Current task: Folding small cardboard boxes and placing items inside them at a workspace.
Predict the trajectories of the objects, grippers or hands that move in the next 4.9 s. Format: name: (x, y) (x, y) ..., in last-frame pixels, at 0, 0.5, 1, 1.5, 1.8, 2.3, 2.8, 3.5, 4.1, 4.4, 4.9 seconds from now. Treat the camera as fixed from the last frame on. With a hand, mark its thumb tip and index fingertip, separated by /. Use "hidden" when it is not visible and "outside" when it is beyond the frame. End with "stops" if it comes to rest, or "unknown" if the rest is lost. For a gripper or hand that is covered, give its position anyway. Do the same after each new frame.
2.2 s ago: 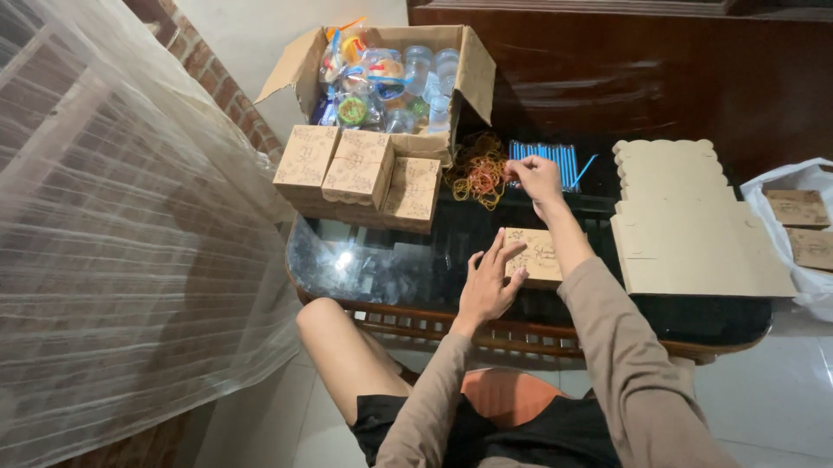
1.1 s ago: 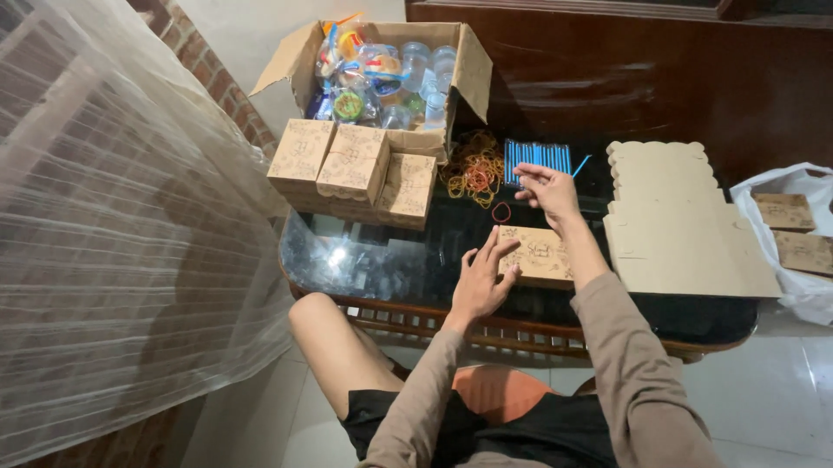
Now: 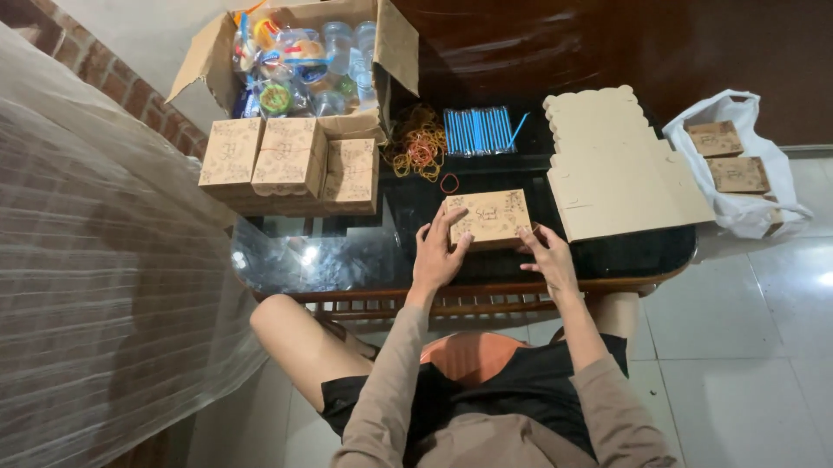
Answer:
printed kraft snack box: (488, 218) (491, 222) (490, 222) (477, 219) (480, 223) (475, 223) (472, 226) (495, 221) (490, 225) stops
left hand: (471, 237)/(465, 214) (469, 240)/(448, 211) (458, 239)/(459, 210) (451, 235)/(447, 205) (458, 236)/(453, 210) (534, 240)/(533, 234) (530, 205)/(525, 201) (469, 183)/(460, 174) (498, 194)/(503, 168) (477, 206)/(468, 195) (490, 275)/(442, 206)
right hand: (517, 228)/(530, 224) (505, 224)/(514, 241) (492, 225)/(528, 209) (487, 218)/(514, 222) (493, 228)/(512, 229) (500, 230)/(510, 222) (488, 239)/(510, 228) (518, 233)/(530, 226) (506, 232)/(518, 228) (505, 230)/(523, 226) (509, 229)/(526, 225)

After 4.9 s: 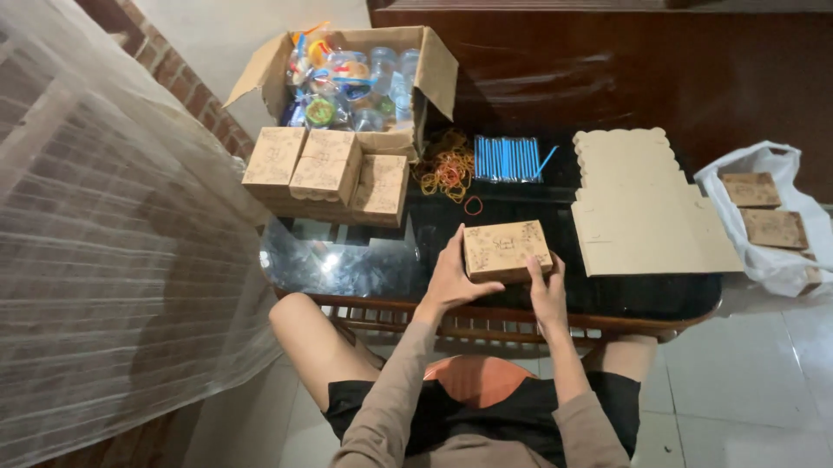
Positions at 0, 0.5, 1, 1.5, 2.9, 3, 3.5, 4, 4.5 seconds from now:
printed kraft snack box: (506, 250) (503, 248) (491, 247) (459, 215) (373, 165) (373, 166) stops
left hand: (503, 294)/(462, 222) (499, 284)/(459, 220) (492, 279)/(453, 217) (468, 243)/(406, 209) (399, 227)/(366, 211) (399, 228)/(365, 212) (422, 231)/(415, 242) (426, 236)/(422, 246) (427, 233)/(423, 248)
right hand: (525, 251)/(543, 249) (537, 247)/(543, 248) (520, 247)/(529, 237) (481, 212)/(512, 202) (394, 183)/(405, 173) (394, 186)/(407, 175) (605, 238)/(622, 219) (651, 273)/(661, 253) (674, 261)/(670, 253)

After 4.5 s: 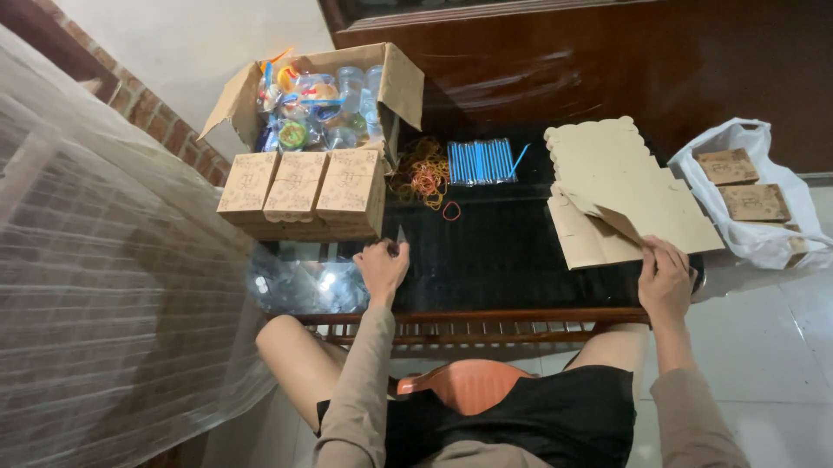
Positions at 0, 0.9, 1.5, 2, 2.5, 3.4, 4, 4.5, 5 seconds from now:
flat scalloped cardboard box blank: (614, 195) (615, 196) (613, 196) (618, 195) (615, 194) (624, 182) (613, 195) (617, 191) (628, 184)
right hand: (649, 247)/(645, 240) (649, 248)/(650, 251) (650, 261)/(639, 236) (651, 240)/(638, 227) (641, 256)/(643, 230) (661, 226)/(657, 236) (639, 242)/(662, 242) (664, 238)/(650, 233) (623, 237)/(668, 218)

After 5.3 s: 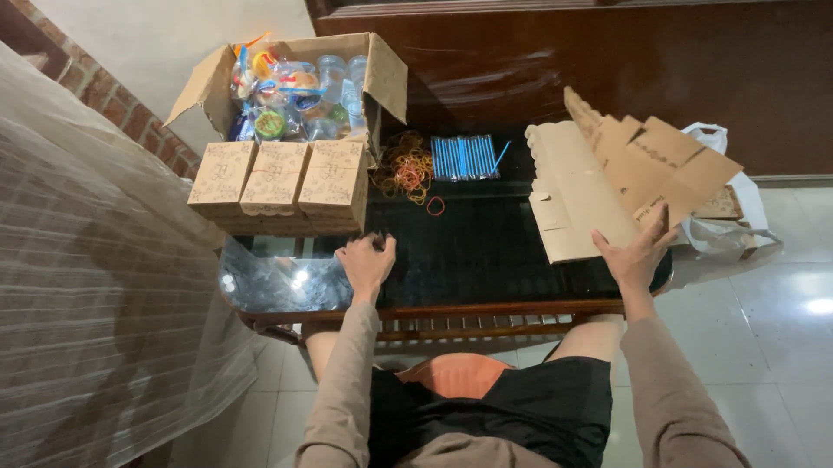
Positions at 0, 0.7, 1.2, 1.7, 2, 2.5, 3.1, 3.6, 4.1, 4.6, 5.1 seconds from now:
flat scalloped cardboard box blank: (644, 159) (631, 160) (521, 193) (462, 222) (464, 222) (460, 222) (459, 222) (458, 233) (458, 219) stops
left hand: (391, 240)/(383, 251) (388, 237)/(382, 251) (392, 236)/(384, 251) (409, 250)/(397, 236) (414, 257)/(424, 242) (417, 256)/(421, 240) (463, 296)/(453, 259) (451, 308)/(451, 273) (445, 263)/(442, 248) (467, 265)/(473, 246) (458, 275)/(472, 245)
right hand: (593, 232)/(665, 203) (654, 215)/(644, 242) (527, 263)/(507, 238) (447, 293)/(457, 261) (440, 273)/(445, 249) (488, 261)/(499, 233) (487, 262)/(497, 234) (476, 295)/(487, 268) (497, 269)/(509, 253) (483, 284)/(480, 254) (491, 270)/(511, 242)

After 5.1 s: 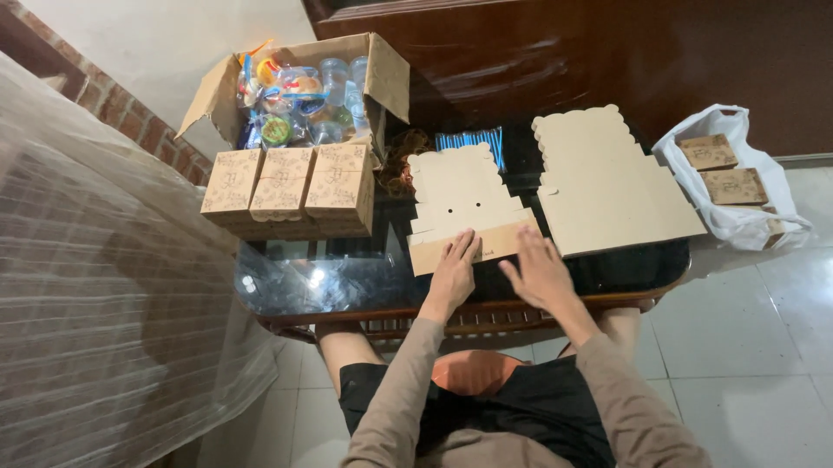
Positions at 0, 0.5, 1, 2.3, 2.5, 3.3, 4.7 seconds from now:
flat scalloped cardboard box blank: (467, 213) (469, 213) (469, 211) (471, 219) (474, 219) (473, 236) (465, 229)
left hand: (465, 270)/(478, 239) (522, 284)/(522, 253) (439, 277)/(421, 246) (456, 286)/(458, 260) (492, 287)/(491, 260) (454, 317)/(427, 260) (423, 261)/(419, 251)
right hand: (498, 265)/(517, 235) (524, 261)/(522, 238) (521, 260)/(523, 237) (505, 271)/(523, 244) (508, 269)/(524, 243) (502, 296)/(518, 246) (482, 256)/(479, 238)

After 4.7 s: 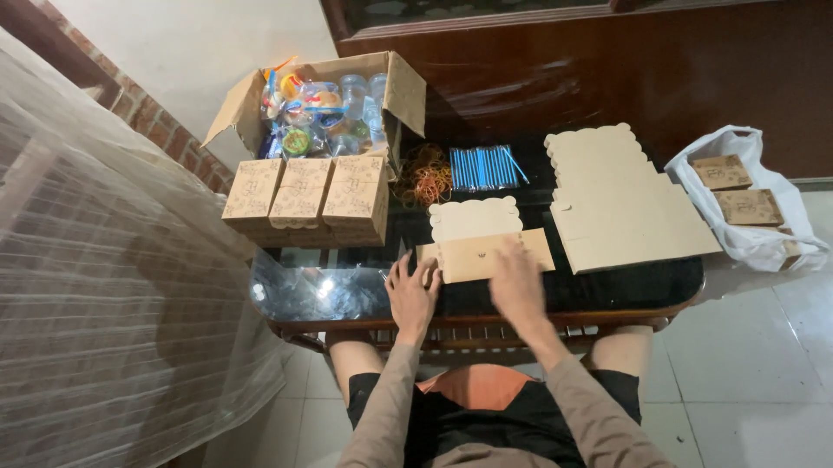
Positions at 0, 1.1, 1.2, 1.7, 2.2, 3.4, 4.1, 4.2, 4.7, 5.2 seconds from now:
flat scalloped cardboard box blank: (479, 243) (478, 245) (478, 245) (479, 243) (480, 244) (486, 252) stops
left hand: (437, 273)/(432, 263) (486, 275)/(490, 251) (514, 280)/(518, 251) (447, 266)/(427, 241) (444, 265)/(428, 240) (427, 266)/(433, 262) (484, 273)/(475, 263) stops
right hand: (496, 270)/(493, 252) (522, 257)/(531, 234) (524, 256)/(531, 233) (512, 261)/(531, 235) (482, 277)/(483, 231) (484, 300)/(485, 287) (496, 279)/(493, 274) (494, 261)/(492, 249) (470, 231)/(480, 186) (476, 223)/(480, 201)

